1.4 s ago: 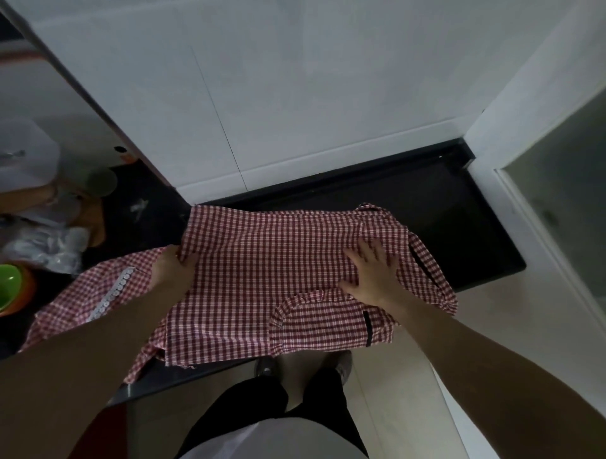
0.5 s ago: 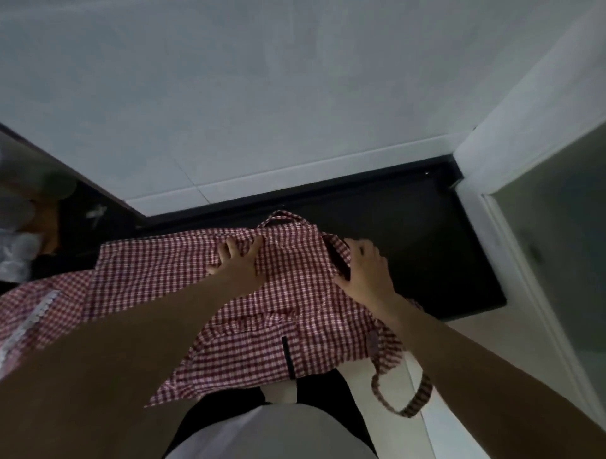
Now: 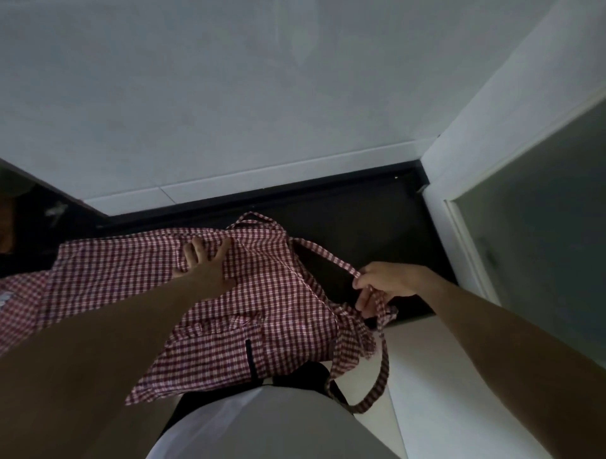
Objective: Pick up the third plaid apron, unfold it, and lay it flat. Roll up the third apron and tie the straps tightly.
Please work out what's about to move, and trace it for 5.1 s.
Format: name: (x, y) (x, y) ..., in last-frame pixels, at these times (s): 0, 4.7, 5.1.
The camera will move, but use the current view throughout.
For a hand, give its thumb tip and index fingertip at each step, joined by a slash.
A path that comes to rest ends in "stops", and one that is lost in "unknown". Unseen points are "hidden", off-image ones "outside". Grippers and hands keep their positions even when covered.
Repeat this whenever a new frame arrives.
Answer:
red plaid apron with pocket and blue patch: (232, 308) (257, 308) (260, 298)
left hand: (236, 282)/(226, 239) (322, 288)/(323, 281) (329, 283)/(329, 277)
right hand: (353, 288)/(354, 294) (403, 319)/(389, 301) (406, 293)/(404, 284)

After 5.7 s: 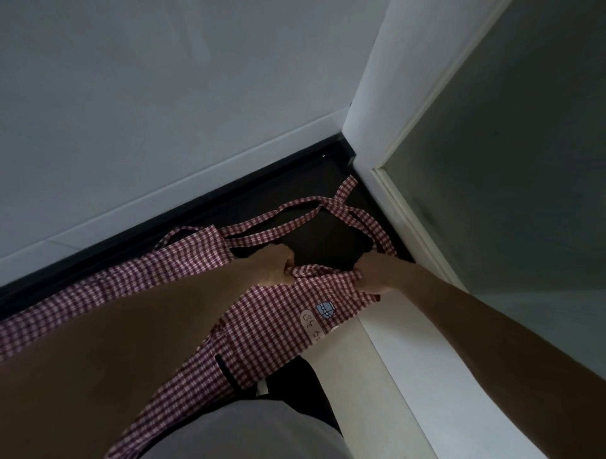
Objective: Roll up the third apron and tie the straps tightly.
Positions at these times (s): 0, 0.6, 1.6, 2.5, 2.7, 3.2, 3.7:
red plaid apron with pocket and blue patch: (223, 326) (192, 273) (206, 323) (207, 310) (209, 311) (177, 289) (178, 298)
left hand: (295, 278)/(290, 272) (323, 293)/(338, 275) unknown
right hand: (352, 283)/(363, 287) (361, 311)/(362, 311) (360, 262)/(369, 253) (345, 247)/(359, 253) (346, 255)/(347, 244) (305, 285)/(293, 266) (302, 289)/(308, 262)

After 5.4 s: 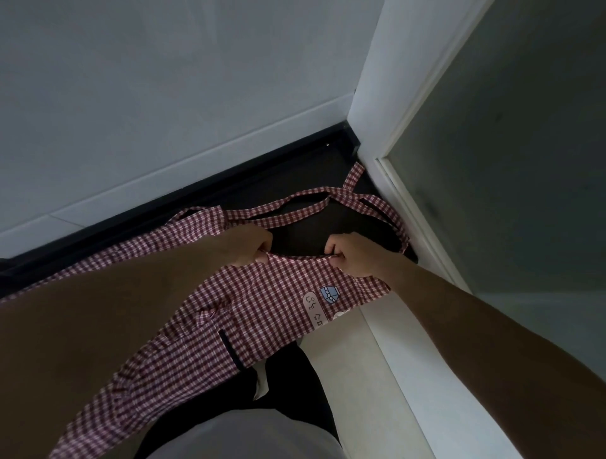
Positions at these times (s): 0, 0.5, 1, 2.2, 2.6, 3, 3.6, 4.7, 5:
red plaid apron with pocket and blue patch: (208, 303) (211, 301) (210, 306) (194, 304) (199, 308) (202, 308) (140, 314) (154, 303) (154, 289)
right hand: (331, 259)/(326, 255) (351, 263)/(350, 252) (343, 269)/(348, 257) (263, 246)/(276, 240) (262, 239)/(273, 234) (261, 245)/(282, 256) (190, 220)/(206, 226) (287, 230)/(281, 196) (324, 227)/(322, 200)

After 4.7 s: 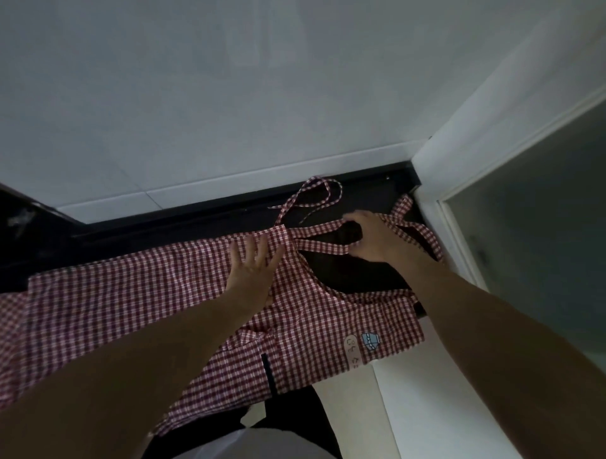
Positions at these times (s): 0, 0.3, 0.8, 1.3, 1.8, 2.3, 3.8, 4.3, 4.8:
red plaid apron with pocket and blue patch: (213, 293) (213, 280) (240, 324) (243, 320) (215, 315) (196, 315) (221, 303) (226, 310) (208, 315)
left hand: (276, 298)/(279, 241) (268, 300)/(283, 246) (259, 300)/(275, 246) (263, 282)/(267, 239) (145, 270)/(147, 236) (134, 266)/(124, 261) unknown
right hand: (348, 249)/(345, 217) (378, 253)/(380, 227) (408, 247)/(411, 227) (386, 229)/(389, 208) (239, 255)/(231, 231) (236, 247)/(242, 242) (299, 303)/(288, 308) (279, 332)/(292, 322) (221, 334)/(223, 277)

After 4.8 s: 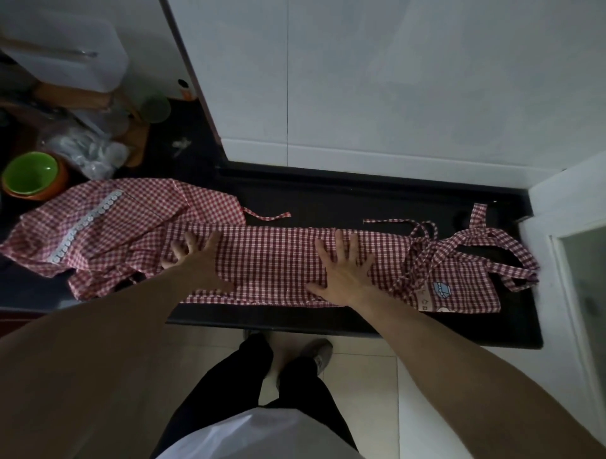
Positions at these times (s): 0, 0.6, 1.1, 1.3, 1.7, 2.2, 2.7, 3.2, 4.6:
red plaid apron with pocket and blue patch: (298, 265) (301, 262) (337, 261) (341, 261) (344, 248) (348, 241) (336, 241) (317, 248) (328, 256)
left hand: (235, 288)/(213, 230) (329, 282)/(315, 233) (349, 290)/(309, 233) (335, 289)/(301, 247) (404, 263)/(408, 240) (424, 245)/(424, 245) (401, 247)/(391, 254) (358, 282)/(369, 271) (367, 309)/(374, 265)
right hand: (305, 286)/(320, 239) (344, 281)/(353, 257) (450, 286)/(448, 263) (476, 270)/(476, 261) (488, 246)/(488, 231) (487, 273)/(497, 269) (421, 287)/(422, 255) (404, 306)/(406, 301) (437, 325)/(434, 328)

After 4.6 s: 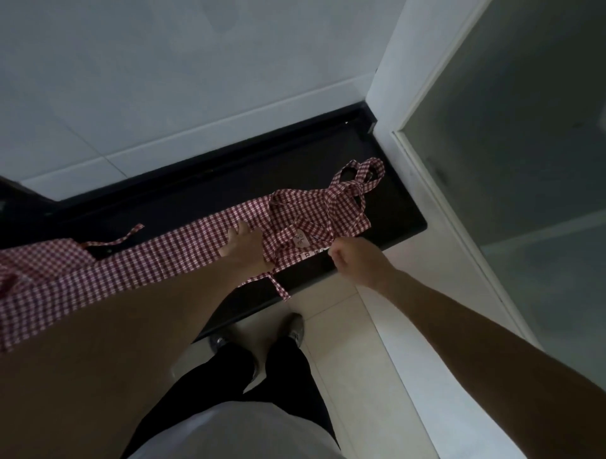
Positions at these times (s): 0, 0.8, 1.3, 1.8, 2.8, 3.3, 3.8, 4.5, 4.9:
red plaid apron with pocket and blue patch: (208, 246) (202, 254) (203, 247) (198, 251) (210, 267) (200, 259) (193, 259) (203, 282) (192, 262)
left hand: (272, 273)/(262, 231) (271, 273)/(259, 218) (272, 273)/(257, 218) (272, 273)/(257, 217) (185, 271)/(175, 222) (176, 257)/(166, 228) (131, 250)/(138, 240) (131, 308)/(113, 287) (84, 278)/(96, 273)
right hand: (333, 254)/(333, 258) (373, 193)/(380, 184) (360, 228)/(339, 195) (395, 201)/(387, 172) (250, 250)/(250, 225) (255, 226)/(247, 219) (276, 219)/(276, 212) (266, 234)/(270, 220) (247, 237)/(236, 192)

